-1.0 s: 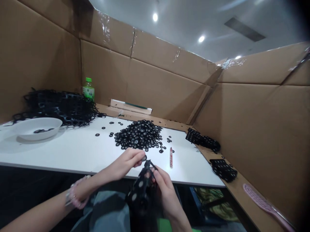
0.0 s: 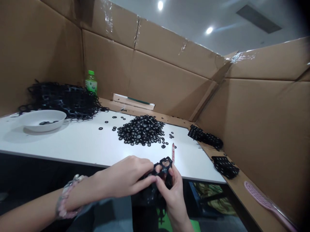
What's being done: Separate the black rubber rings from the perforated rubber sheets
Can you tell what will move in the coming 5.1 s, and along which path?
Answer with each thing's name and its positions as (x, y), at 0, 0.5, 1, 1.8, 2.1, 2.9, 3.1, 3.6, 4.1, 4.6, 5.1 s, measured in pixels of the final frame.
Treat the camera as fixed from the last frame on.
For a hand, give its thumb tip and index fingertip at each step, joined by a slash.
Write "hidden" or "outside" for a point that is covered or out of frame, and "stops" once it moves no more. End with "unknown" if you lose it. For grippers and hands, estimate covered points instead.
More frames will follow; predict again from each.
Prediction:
black perforated rubber sheet: (154, 184) (157, 180) (159, 187) (153, 184) (156, 185) (150, 194) (149, 188) (147, 203) (150, 198) (150, 187) (162, 185)
left hand: (157, 178)/(149, 181) (137, 123)/(133, 133) (138, 128)/(135, 127) (139, 137)/(131, 150) (136, 133)/(128, 139) (155, 176)/(146, 183) (143, 155)/(136, 167) (135, 132)/(131, 134) (159, 179)/(148, 176) (147, 152)/(143, 162) (137, 125)/(135, 127)
right hand: (156, 175)/(163, 164) (168, 165)/(170, 158) (168, 179)/(168, 163) (161, 171)/(165, 162) (163, 168)/(162, 167) (155, 175)/(157, 170) (158, 175)/(160, 171) (156, 180)/(161, 182) (157, 173)/(158, 163) (160, 170)/(162, 166) (166, 166)/(166, 162)

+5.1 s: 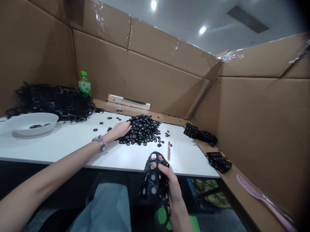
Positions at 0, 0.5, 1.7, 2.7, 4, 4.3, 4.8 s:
black perforated rubber sheet: (155, 182) (152, 178) (160, 180) (140, 175) (149, 189) (150, 182) (144, 192)
left hand: (132, 125)/(130, 127) (154, 179)/(138, 177) (136, 126)/(135, 127) (141, 162)/(138, 156) (140, 137)/(138, 138) (148, 162)/(142, 171) (147, 169)/(141, 167)
right hand: (159, 163)/(159, 159) (154, 173)/(160, 160) (165, 172)/(163, 160) (144, 178)/(150, 166) (157, 175)/(160, 174) (164, 170)/(154, 163) (151, 174)/(151, 167)

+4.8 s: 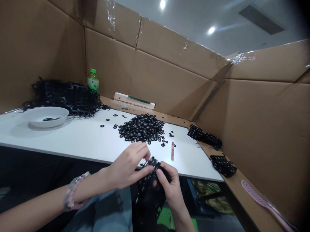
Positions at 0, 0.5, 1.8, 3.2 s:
black perforated rubber sheet: (151, 188) (157, 186) (160, 180) (162, 180)
left hand: (154, 166)/(147, 164) (134, 125)/(131, 133) (135, 124)/(132, 131) (135, 125)/(132, 129)
right hand: (157, 172)/(157, 165) (169, 162)/(164, 159) (167, 163)/(169, 155) (168, 173)/(168, 159)

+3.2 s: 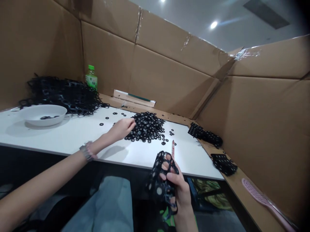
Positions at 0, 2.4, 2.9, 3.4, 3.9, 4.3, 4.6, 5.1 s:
black perforated rubber sheet: (162, 180) hidden (151, 119) (145, 111) (143, 114) (147, 111) (145, 109) (147, 108)
left hand: (135, 123)/(131, 128) (143, 142)/(139, 150) (143, 113)/(145, 117) (140, 97)/(138, 103) (147, 101)/(145, 109) (139, 106)/(136, 110) (142, 101)/(139, 107) (147, 101)/(141, 105)

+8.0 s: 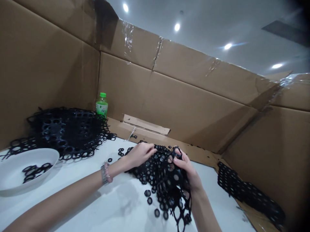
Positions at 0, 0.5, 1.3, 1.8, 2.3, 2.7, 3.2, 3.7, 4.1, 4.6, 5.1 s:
black perforated rubber sheet: (173, 180) (169, 183) (174, 179) (172, 180) (165, 188) (162, 192) (176, 187) (171, 165) (164, 168) (177, 166) (170, 167)
left hand: (155, 151)/(149, 157) (170, 168)/(158, 171) (155, 154)/(149, 158) (164, 151)/(163, 160) (168, 157)/(163, 157) (171, 166)/(157, 169) (148, 131)/(144, 139) (154, 141)/(149, 148) (169, 150)/(163, 158) (150, 141)/(143, 146) (152, 148)/(148, 154)
right hand: (174, 157)/(176, 156) (170, 159)/(172, 155) (196, 160)/(189, 150) (180, 158)/(177, 158) (167, 165)/(168, 179) (167, 165)/(165, 179) (181, 159)/(178, 172) (177, 141)/(180, 151) (164, 146)/(165, 154) (185, 150)/(186, 152) (170, 153)/(172, 148)

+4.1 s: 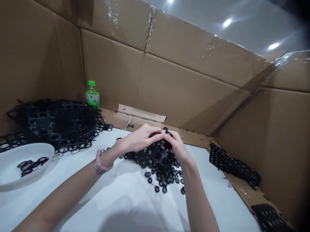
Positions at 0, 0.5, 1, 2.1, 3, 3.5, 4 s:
black perforated rubber sheet: (162, 151) (174, 149) (167, 150) (171, 155) (172, 156) (163, 167) hidden
left hand: (166, 135)/(160, 143) (148, 128)/(140, 133) (150, 135)/(146, 140) (153, 137)/(148, 142) (154, 146)/(148, 147) (165, 141)/(156, 146) (152, 126)/(145, 137)
right hand: (161, 131)/(162, 139) (181, 133)/(182, 136) (167, 137)/(169, 133) (169, 140)/(175, 132) (176, 135)/(180, 132) (167, 145)/(172, 140) unknown

